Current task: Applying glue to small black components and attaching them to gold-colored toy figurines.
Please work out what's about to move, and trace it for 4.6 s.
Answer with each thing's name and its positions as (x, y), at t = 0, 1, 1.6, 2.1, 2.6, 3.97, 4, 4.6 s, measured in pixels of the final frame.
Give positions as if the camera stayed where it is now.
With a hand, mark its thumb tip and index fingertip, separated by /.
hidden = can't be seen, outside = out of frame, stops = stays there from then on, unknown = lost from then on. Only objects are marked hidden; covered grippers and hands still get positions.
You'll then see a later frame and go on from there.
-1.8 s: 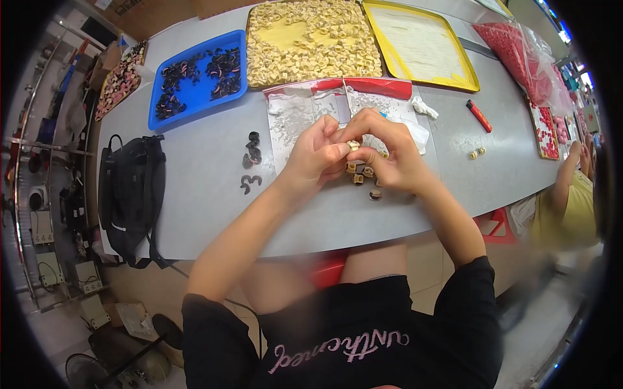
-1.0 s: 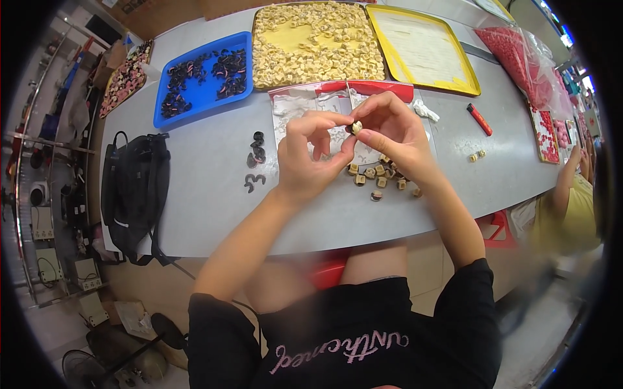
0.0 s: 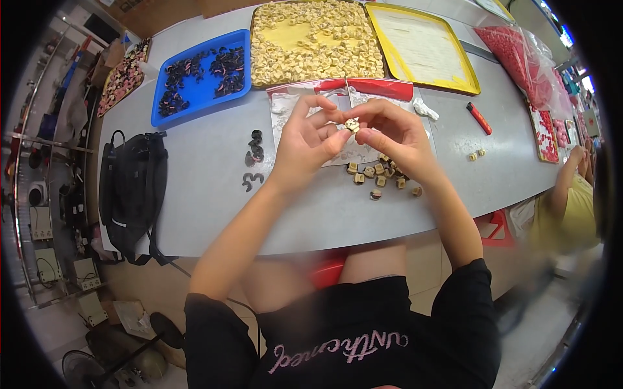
white glue bottle with blue nozzle: (381, 116) (381, 116) (381, 116) (381, 116) (381, 116) (409, 129) (410, 130) (419, 86)
gold toy figurine with black trim: (352, 125) (356, 138) (356, 146) (356, 148) (371, 138) hidden hidden hidden
left hand: (345, 134)/(330, 108) (351, 139)/(334, 131) (350, 146)/(339, 140) (350, 144)/(341, 141) (348, 128)/(337, 120) (246, 188)/(244, 184) (247, 189)/(244, 184) (245, 158)/(250, 148)
right hand: (360, 136)/(351, 115) (356, 150)/(358, 137) (356, 159)/(363, 147) (356, 159)/(361, 147) (375, 147)/(376, 134) (408, 141)/(411, 120) (408, 141)/(411, 120) (411, 95)/(418, 82)

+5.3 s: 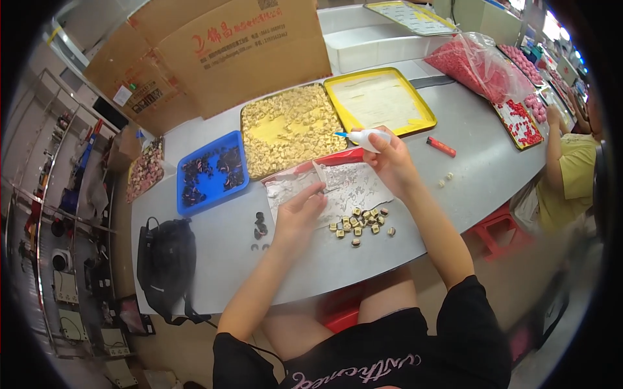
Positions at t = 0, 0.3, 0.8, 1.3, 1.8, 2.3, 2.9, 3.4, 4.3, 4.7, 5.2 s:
white glue bottle with blue nozzle: (369, 139) (370, 142) (358, 154) (353, 162) stops
left hand: (318, 198)/(321, 185) (331, 208)/(330, 197) (332, 209)/(320, 198) (336, 214)/(319, 200) stops
right hand: (374, 136)/(370, 134) (381, 133)/(367, 135) (374, 135)/(353, 143) (363, 150)/(352, 158) (359, 156)/(352, 162) (358, 159)/(352, 162) (358, 159)/(353, 162) (359, 158)/(354, 162) (363, 155)/(354, 156) stops

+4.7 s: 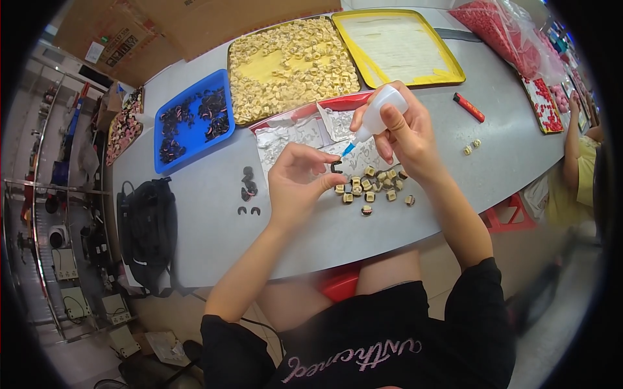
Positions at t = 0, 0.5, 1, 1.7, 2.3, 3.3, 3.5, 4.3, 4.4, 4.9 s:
white glue bottle with blue nozzle: (381, 111) (383, 110) (401, 88) (401, 127) (401, 134) stops
gold toy figurine: (477, 144) (477, 144) (477, 144) (477, 144) (477, 144) (399, 99) (332, 136) (332, 158) (333, 159) (335, 169)
small black C-shaped component: (336, 167) (333, 167) (320, 153) (308, 141) (317, 147) (322, 155) (315, 147) (323, 159) (325, 161) (329, 169)
left hand: (344, 180)/(319, 159) (343, 179)/(319, 159) (328, 161)/(307, 148) (311, 150)/(296, 139) (321, 153)/(306, 142) (327, 162)/(313, 150) (323, 158)/(306, 144) (334, 170)/(308, 153) (335, 172)/(310, 155) (338, 178)/(320, 168)
right hand: (386, 102)/(371, 101) (389, 101)/(374, 100) (412, 76)/(396, 79) (395, 142)/(405, 127) (478, 159)/(484, 142) (403, 113)/(401, 104) (339, 139)/(335, 129) (338, 158)/(332, 152) (339, 159)/(332, 153) (339, 167)/(334, 143)

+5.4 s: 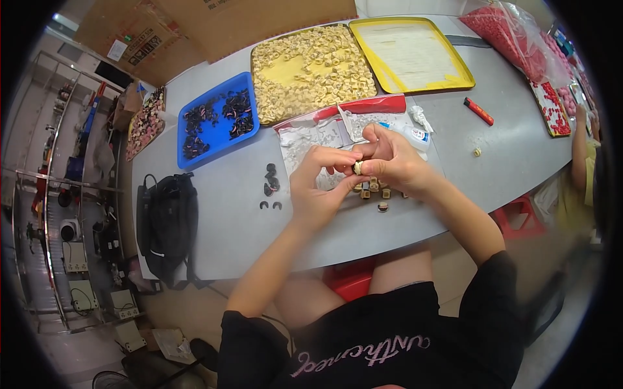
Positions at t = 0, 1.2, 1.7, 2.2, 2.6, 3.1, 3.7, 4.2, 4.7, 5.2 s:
gold toy figurine: (358, 168) (368, 192) (367, 193) (367, 191) (353, 173) (364, 174) (354, 169) stops
small black C-shaped component: (353, 168) (362, 194) (362, 194) (362, 192) (347, 176) (358, 176) hidden hidden hidden hidden
left hand: (362, 178)/(348, 164) (365, 196)/(360, 186) (368, 195)/(361, 186) (368, 193)/(359, 183) (360, 188)/(352, 166) (357, 184)/(359, 157) (346, 176)/(355, 156) (346, 172)/(353, 155) stops
right hand: (360, 168)/(357, 140) (372, 195)/(372, 161) (371, 195)/(373, 162) (370, 192)/(371, 161) (369, 179)/(359, 150) (367, 188)/(358, 174) (358, 182)/(352, 168) (355, 179)/(350, 168) (355, 174)/(347, 160) (359, 172)/(351, 163)

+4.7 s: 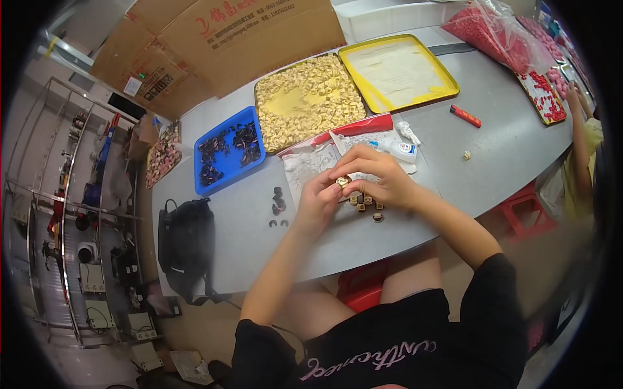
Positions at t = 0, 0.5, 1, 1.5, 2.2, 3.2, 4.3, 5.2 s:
white glue bottle with blue nozzle: (401, 150) (401, 150) (401, 150) (401, 150) (401, 150) (401, 150) (398, 147) (382, 103)
gold toy figurine: (343, 182) (344, 185) (335, 170) (343, 180) (343, 180) hidden hidden hidden
left hand: (337, 186)/(349, 170) (339, 188)/(350, 172) (338, 182)/(331, 166) (342, 187)/(338, 174) (340, 185)/(338, 175) (237, 188)/(236, 177) (266, 230)/(266, 224) (293, 200)/(290, 194)
right hand: (348, 190)/(338, 179) (352, 188)/(342, 180) (351, 184)/(342, 158) (352, 187)/(346, 168) (347, 187)/(346, 167) (377, 173)/(379, 163) (400, 158)/(400, 140) (385, 91)/(375, 93)

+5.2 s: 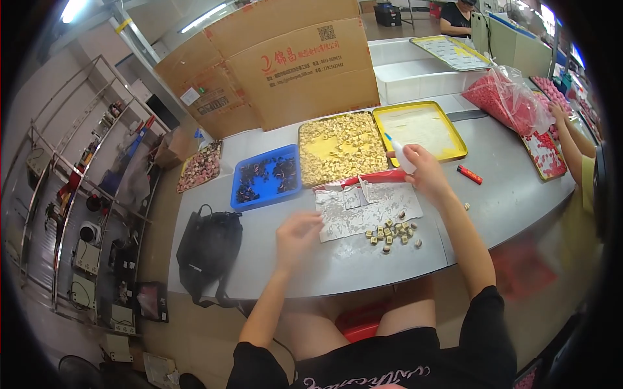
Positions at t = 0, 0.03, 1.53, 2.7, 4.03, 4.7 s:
white glue bottle with blue nozzle: (403, 158) (400, 156) (384, 178) stops
left hand: (320, 226)/(319, 221) (327, 223)/(326, 218) (367, 221)/(353, 202) (368, 221)/(354, 202) (371, 223)/(357, 205) unknown
right hand: (407, 148)/(399, 149) (404, 148)/(397, 149) (390, 170)/(383, 175) stops

